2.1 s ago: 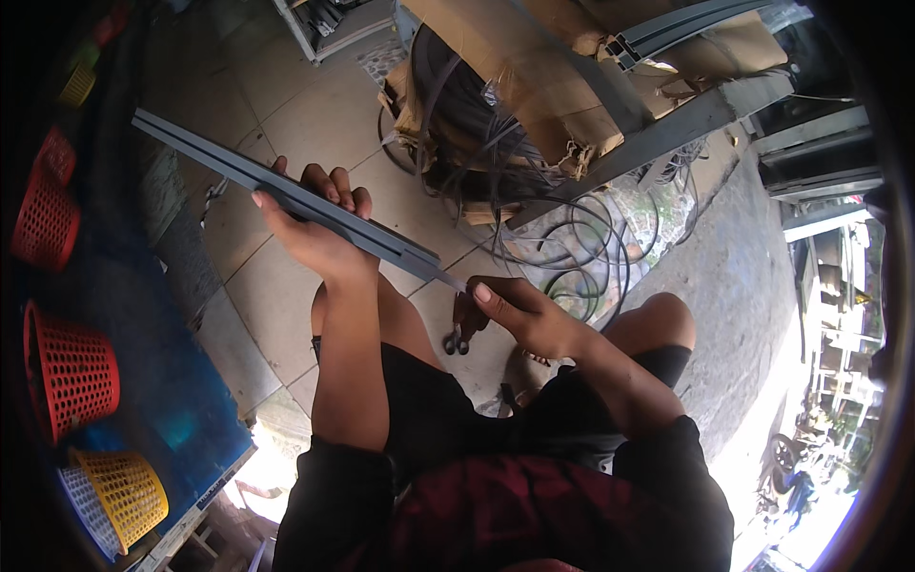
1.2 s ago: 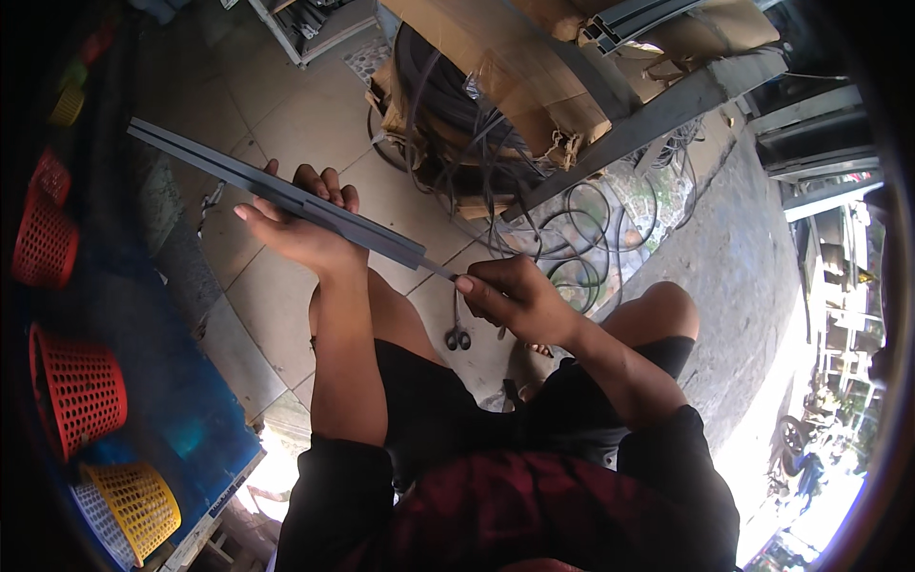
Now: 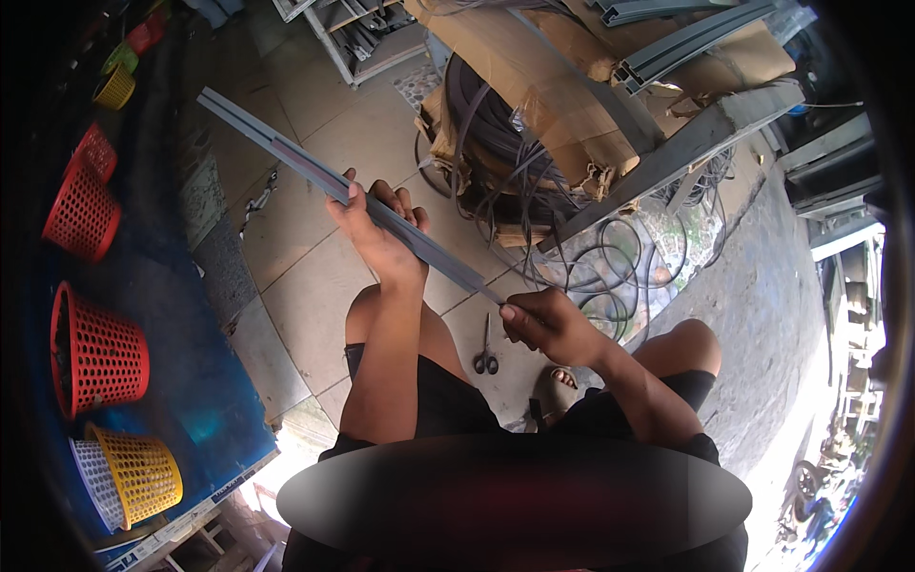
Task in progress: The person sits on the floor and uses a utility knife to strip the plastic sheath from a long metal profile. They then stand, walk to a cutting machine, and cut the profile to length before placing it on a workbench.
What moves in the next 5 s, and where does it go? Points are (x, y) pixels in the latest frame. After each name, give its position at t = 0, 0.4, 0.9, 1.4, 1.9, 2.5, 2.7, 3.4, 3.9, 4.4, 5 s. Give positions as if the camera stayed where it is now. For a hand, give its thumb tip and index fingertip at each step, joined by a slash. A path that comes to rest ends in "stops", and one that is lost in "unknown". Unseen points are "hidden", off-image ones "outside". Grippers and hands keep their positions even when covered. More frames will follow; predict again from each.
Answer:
grey gasket profile: (347, 193) (333, 194) (360, 177) (377, 168) (375, 156) (370, 126) (363, 124) (294, 232) (301, 234) (326, 230) (333, 228)
black-handled scissors: (486, 349) (486, 349) (486, 349) (486, 349) (486, 349) (486, 349) (486, 349) (488, 346) (472, 332) (479, 281) (483, 276)
long dark flexible strip: (495, 297) (490, 301) (501, 294) (513, 296) (515, 299) (520, 283) (531, 274) (480, 258) (470, 229) (502, 255) (497, 284)
left hand: (350, 182)/(360, 170) (338, 190)/(346, 173) (381, 177)/(379, 162) (402, 178)/(406, 166) (410, 181)/(414, 166) (435, 187)/(416, 164) (429, 189)/(399, 161) (286, 224)/(299, 210) (284, 232)/(302, 219) (314, 227)/(335, 211) (315, 223)/(334, 205)
right hand: (505, 309)/(515, 336) (502, 320)/(502, 343) (513, 310)/(517, 342) (514, 301)/(516, 330) (506, 294)/(509, 328) (519, 268)/(515, 272) (535, 278)/(539, 273) (479, 365)/(493, 360) (470, 347)/(478, 346) (457, 312)/(482, 290) (457, 303)/(479, 310)

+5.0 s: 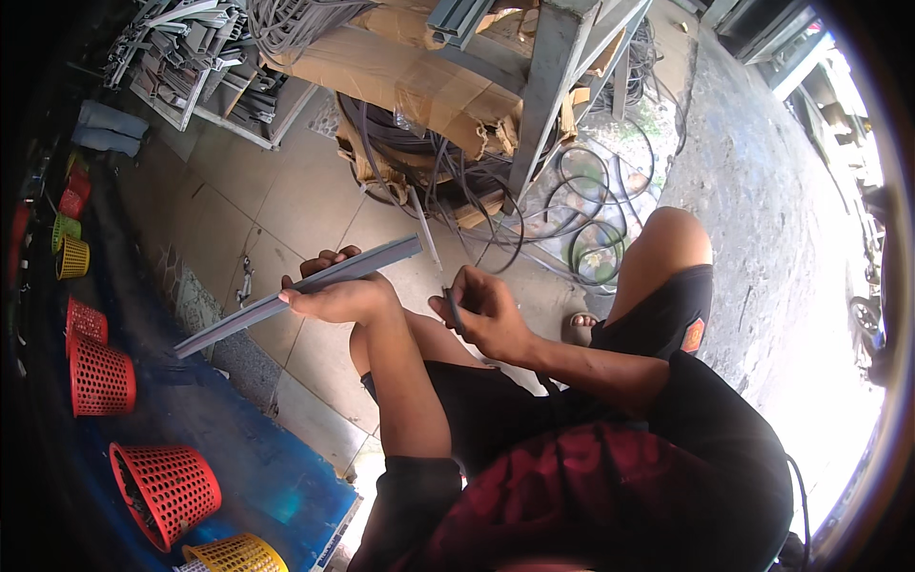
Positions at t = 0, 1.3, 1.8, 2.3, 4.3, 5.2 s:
grey gasket profile: (469, 14) (469, 14) (469, 14) outside (303, 241) (335, 262)
black-handled scissors: (440, 275) (503, 321) stops
long dark flexible strip: (479, 257) (479, 257) (479, 257) (479, 257) hidden (503, 192)
right hand: (428, 310)/(454, 306) (516, 329)/(516, 319) (489, 308)/(493, 308) (487, 304)/(487, 301) unknown

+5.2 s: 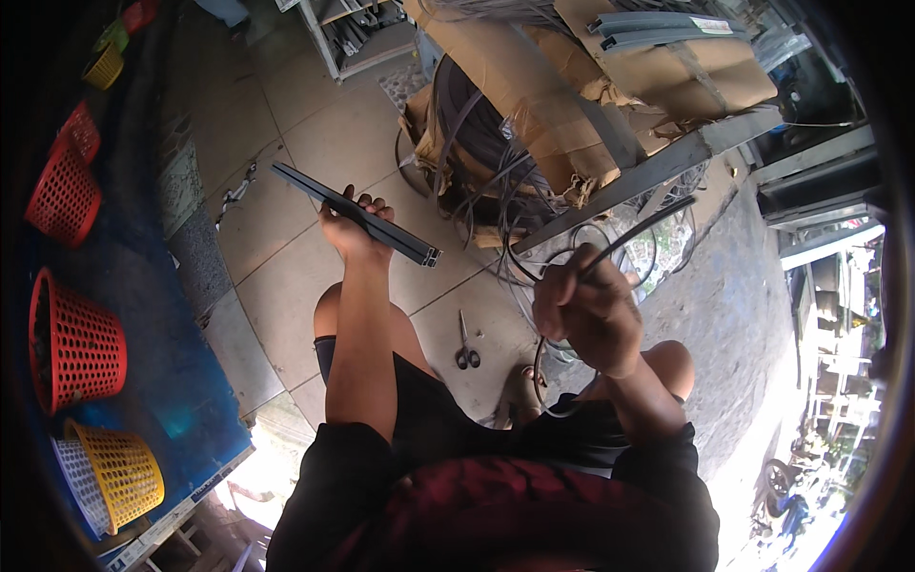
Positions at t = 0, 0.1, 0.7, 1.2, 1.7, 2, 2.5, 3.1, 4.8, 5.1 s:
grey gasket profile: (353, 213) (358, 214) (364, 211) (364, 214) (353, 202) (387, 199) (384, 196) (385, 190) (411, 170) (416, 164)
long dark flexible strip: (622, 240) (698, 274) (481, 272) (479, 273) (487, 280) (504, 288) (503, 282) (500, 282) (510, 306) (516, 304)
left hand: (326, 201)/(352, 188) (332, 200)/(356, 189) (340, 198)/(360, 189) (336, 201)/(358, 192) (324, 193)/(354, 174) (357, 189)/(393, 175) (337, 197)/(386, 173) (338, 190)/(387, 168) (405, 170)/(433, 166) (415, 174)/(443, 169)
right hand: (605, 280)/(564, 292) (700, 280)/(633, 306) (502, 294)/(522, 323) (499, 294)/(514, 318) (505, 292)/(527, 311) (497, 282)/(508, 314) (502, 286)/(505, 310) (503, 287)/(504, 316) (511, 305)/(509, 326) (511, 302)/(511, 320)

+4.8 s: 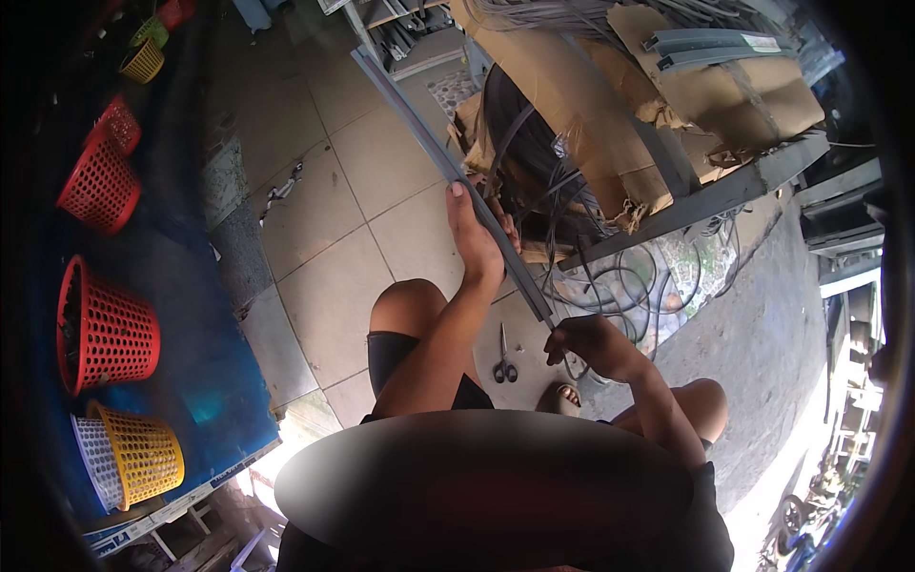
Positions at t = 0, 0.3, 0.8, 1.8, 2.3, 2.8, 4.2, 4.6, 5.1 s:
grey gasket profile: (460, 183) (465, 176) (478, 170) (658, 273) (355, 212) (356, 239) (384, 226) (405, 235) (399, 241)
black-handled scissors: (505, 359) (505, 359) (505, 359) (505, 359) (505, 359) (505, 357) (521, 338) (539, 307) (541, 307)
long dark flexible strip: (553, 327) (561, 325) (559, 329) (559, 318) (516, 308) (534, 287) (539, 270) (545, 287) (540, 283)
left hand: (454, 184)/(483, 180) (464, 189)/(493, 184) (495, 201)/(508, 193) (580, 339)/(573, 299) (402, 235)/(413, 200) (324, 234)/(351, 216) (356, 215)/(382, 209) (374, 221)/(403, 214) (369, 231)/(401, 222)
right hand: (554, 327)/(550, 347) (554, 323)/(553, 341) (564, 313)/(568, 305) (746, 278)/(795, 273) (534, 402)/(538, 397) (499, 378)/(506, 377) (501, 364)/(517, 334) (513, 330)/(542, 317) (515, 325)/(540, 331)

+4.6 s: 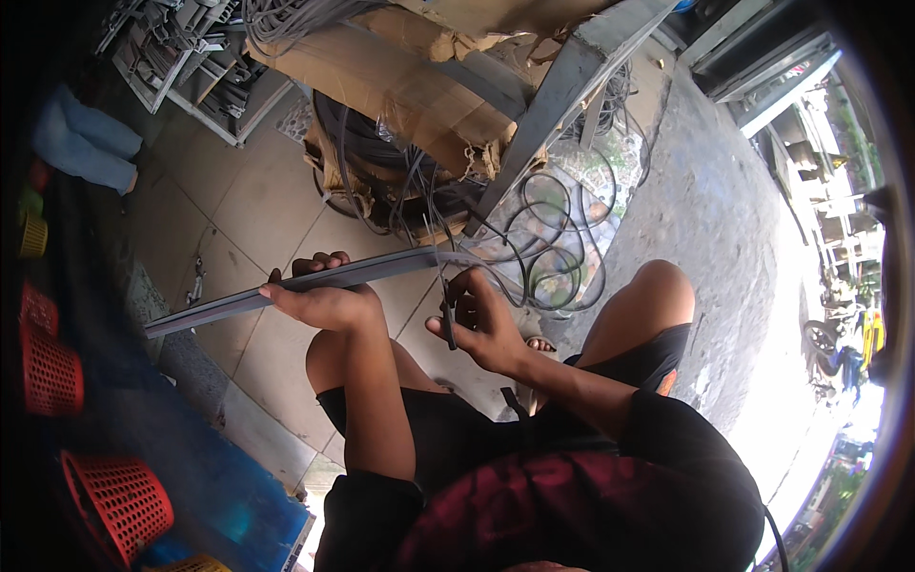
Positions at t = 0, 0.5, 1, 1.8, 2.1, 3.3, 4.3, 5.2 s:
grey gasket profile: (293, 289) (290, 297) (191, 347) hidden hidden hidden hidden hidden
grey gasket profile: outside outside outside outside outside outside (185, 369) (279, 285)
black-handled scissors: (445, 293) (442, 293) (431, 302) (397, 324) (386, 317) (417, 346) (479, 357) (477, 366)
long dark flexible strip: (465, 259) (458, 258) (435, 293) (435, 293) (435, 293) (435, 293) (435, 293) (420, 286)
left hand: (254, 295)/(281, 271) (254, 306)/(281, 280) (203, 338)/(198, 279) unknown
right hand: (432, 326)/(457, 299) (429, 321)/(460, 313) (425, 336)/(441, 324) (409, 365)/(420, 343) (413, 364)/(420, 341) (423, 366)/(430, 343) (456, 357)/(450, 351) (409, 304)/(413, 295)

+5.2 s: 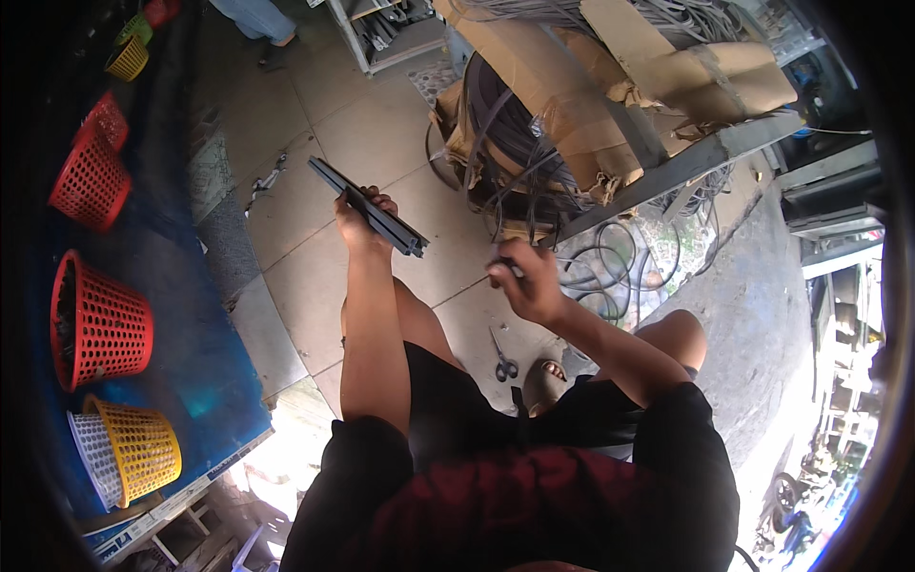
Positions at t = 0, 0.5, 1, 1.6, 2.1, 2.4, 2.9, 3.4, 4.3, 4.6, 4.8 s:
grey gasket profile: (366, 207) (415, 207) (414, 203) (409, 203) (408, 204) (395, 199) (397, 191) (340, 208) (360, 193) (340, 204) (370, 205)
long dark flexible strip: (503, 263) (488, 276) (497, 275) (500, 274) (498, 277) (501, 277) (511, 290) (489, 268) (493, 265) (462, 301) (444, 346)
left hand: (344, 190)/(360, 193) (391, 184)/(409, 193) (387, 182)/(407, 189) (380, 185)/(401, 189) (379, 184)/(399, 188) (364, 181)/(387, 186) (376, 179)/(398, 178) (319, 194)/(329, 198) (355, 162)/(349, 180) (329, 172)/(337, 186) (357, 168)/(370, 181)
right hand: (489, 273)/(496, 267) (499, 294)/(519, 305) (505, 288)/(524, 300) (509, 287)/(526, 301) (507, 293)/(524, 305) (508, 296)/(530, 310) (509, 298)/(532, 311) (529, 297)/(534, 294) (525, 285)/(537, 276) (512, 350)/(515, 343) (502, 382)/(508, 377)

